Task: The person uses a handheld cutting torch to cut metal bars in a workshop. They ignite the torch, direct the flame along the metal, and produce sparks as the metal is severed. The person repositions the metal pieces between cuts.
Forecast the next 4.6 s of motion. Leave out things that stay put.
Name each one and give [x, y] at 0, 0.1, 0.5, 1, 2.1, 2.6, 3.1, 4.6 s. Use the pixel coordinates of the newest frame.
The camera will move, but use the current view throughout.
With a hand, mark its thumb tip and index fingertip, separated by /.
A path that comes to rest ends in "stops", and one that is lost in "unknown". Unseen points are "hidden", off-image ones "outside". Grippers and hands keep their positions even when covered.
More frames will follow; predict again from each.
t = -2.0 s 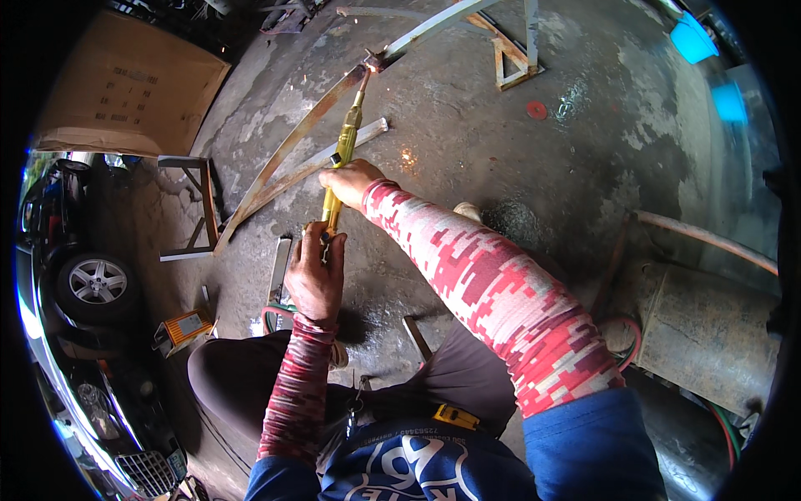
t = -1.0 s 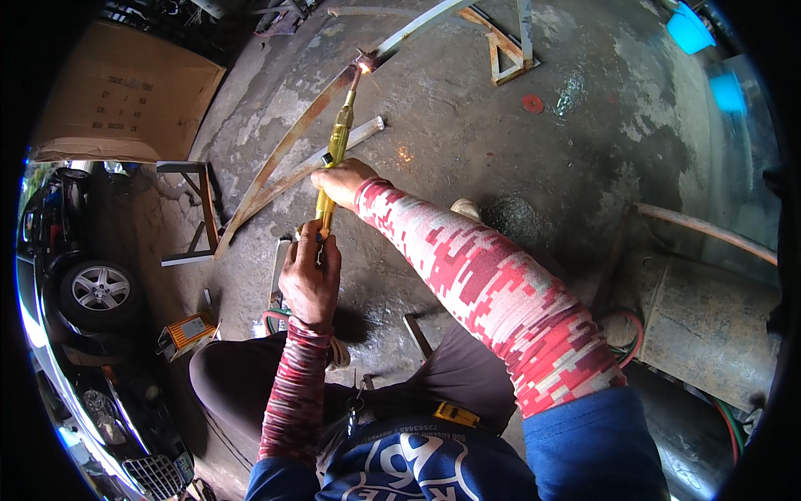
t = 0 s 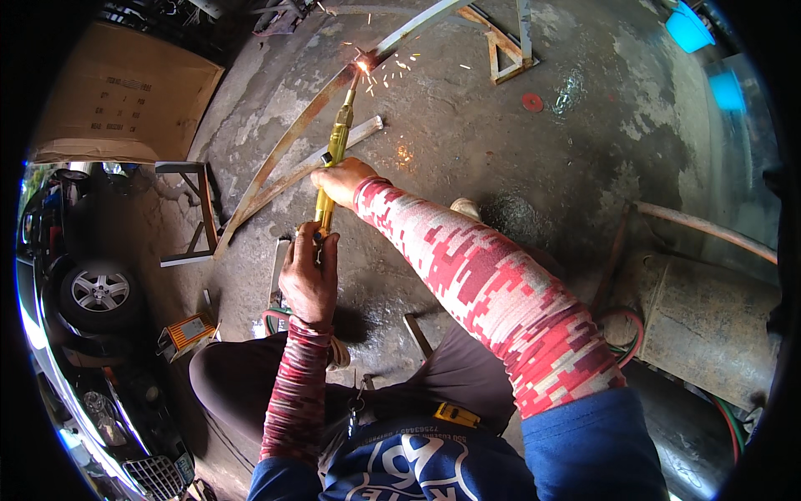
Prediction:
brass cutting torch: [337, 148] [336, 147] [336, 146] [316, 164] [154, 335] [152, 321] [161, 338] [189, 356]
yellow lighter: [328, 159] [328, 159] [329, 156] [322, 163] [187, 331] [173, 329] [175, 342] [267, 256]
left hand: [333, 237]/[317, 222] [334, 237]/[317, 223] [334, 235]/[316, 222] [308, 250]/[295, 228] [205, 400]/[213, 383] [205, 382]/[203, 375] [205, 391]/[204, 383] [207, 399]/[219, 395]
right hand: [313, 177]/[328, 187] [314, 177]/[328, 187] [317, 174]/[330, 184] [304, 179]/[322, 189] [179, 345]/[191, 361] [156, 337]/[177, 352] [161, 348]/[180, 365] [269, 261]/[270, 252]

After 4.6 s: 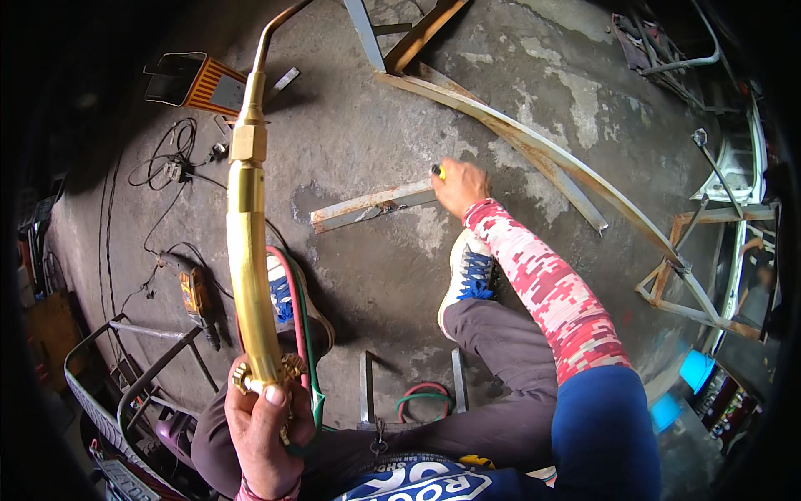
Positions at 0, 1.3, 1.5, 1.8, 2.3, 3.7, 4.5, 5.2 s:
brass cutting torch: [247, 213] [178, 198] [164, 199] [161, 199] [198, 206] [404, 302] [448, 362] [389, 400]
yellow lighter: [439, 172] hidden hidden hidden hidden hidden outside [479, 485]
long rusty metal bar with T-shaped end: [526, 133] [503, 42] [516, 42] [527, 81] [547, 132] [563, 198] [578, 259] [578, 259]
left hand: [272, 382]/[274, 355] [228, 413]/[238, 385] [222, 408]/[237, 384] [227, 420]/[240, 395] [259, 440]/[259, 398] [370, 462]/[358, 422] [373, 455]/[384, 427] [376, 480]/[385, 443]
right hand: [437, 180]/[445, 173] [510, 79]/[515, 78] [521, 82]/[523, 75] [507, 51]/[510, 48] [536, 173]/[538, 168] [573, 249]/[566, 243] outside outside/[471, 479]

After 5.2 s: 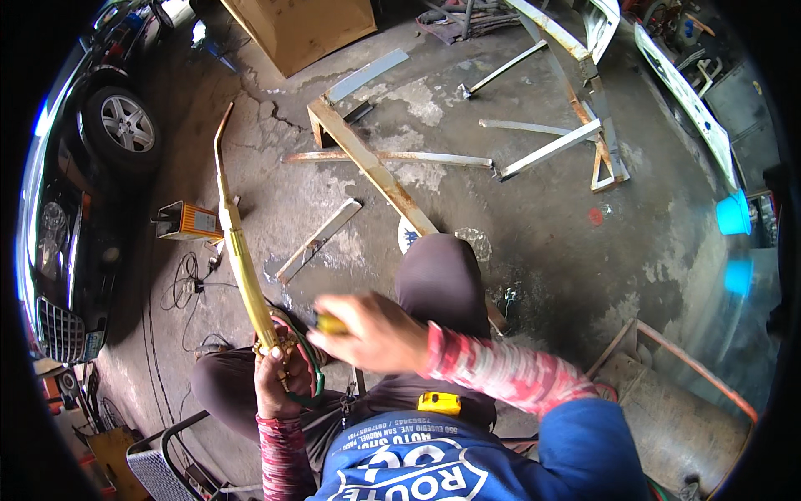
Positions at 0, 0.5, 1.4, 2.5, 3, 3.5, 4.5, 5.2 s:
brass cutting torch: [238, 248] [246, 217] [215, 207] [219, 215] [280, 207] [295, 222] [295, 215] [304, 219]
yellow lighter: [328, 323] [266, 245] [262, 256] [313, 150] [407, 109] [410, 116] [422, 106] hidden
left hand: [273, 347]/[283, 327] [274, 328]/[292, 304] [227, 287]/[219, 272] [231, 301]/[214, 280] [260, 302]/[243, 276] [275, 306]/[258, 278] [272, 308]/[256, 279] [282, 303]/[263, 272]
right hand: [311, 340]/[324, 322] [237, 272]/[265, 258] [245, 278]/[257, 274] [305, 145]/[311, 153] [404, 107]/[404, 108] [404, 94]/[425, 116] [407, 103]/[445, 115] [436, 100]/[479, 115]

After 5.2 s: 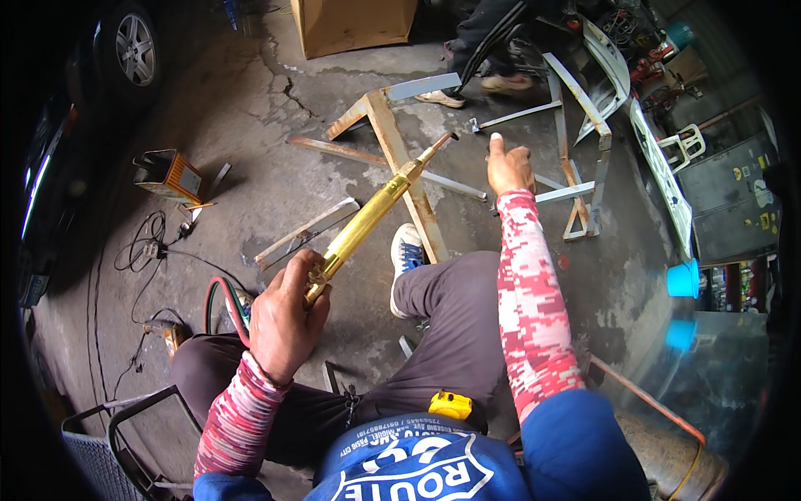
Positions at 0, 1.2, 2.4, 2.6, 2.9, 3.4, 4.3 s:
brass cutting torch: [378, 208] [397, 213] [372, 172] [376, 178] [384, 164] [366, 172] [352, 176]
yellow lighter: hidden hidden [370, 190] [371, 191] [373, 188] [351, 195] [334, 205]
left hand: [324, 292]/[316, 254] [334, 297]/[328, 263] [340, 268]/[316, 242] [344, 269]/[325, 244] [333, 255]/[322, 245] [322, 256]/[318, 259] [318, 276]/[313, 267]
right hand: [491, 135]/[515, 158] [488, 136]/[501, 164] [336, 196]/[346, 213] [341, 200]/[349, 212] [343, 197]/[353, 203] [330, 204]/[345, 212] [326, 218]/[335, 221]

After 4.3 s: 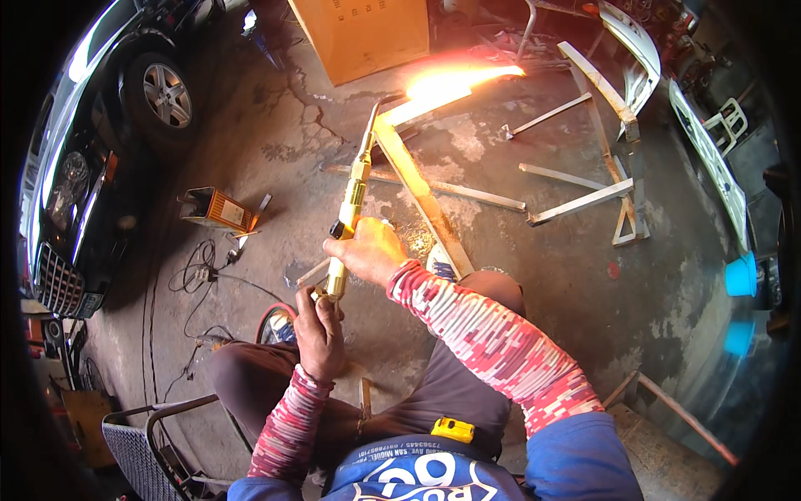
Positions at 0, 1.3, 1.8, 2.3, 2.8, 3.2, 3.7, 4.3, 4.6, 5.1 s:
brass cutting torch: [353, 203] [355, 225] [361, 223] stops
yellow lighter: [340, 232] [349, 245] [356, 241] stops
left hand: [324, 298]/[323, 289] [353, 304]/[345, 297] [374, 306]/[347, 296] [374, 306]/[353, 295] [376, 304]/[356, 294] [375, 304]/[357, 294] [371, 305]/[353, 294] [359, 305]/[355, 292] stops
right hand: [330, 244]/[345, 245] [343, 262]/[359, 259] [349, 260]/[365, 258] [351, 259]/[368, 263] stops

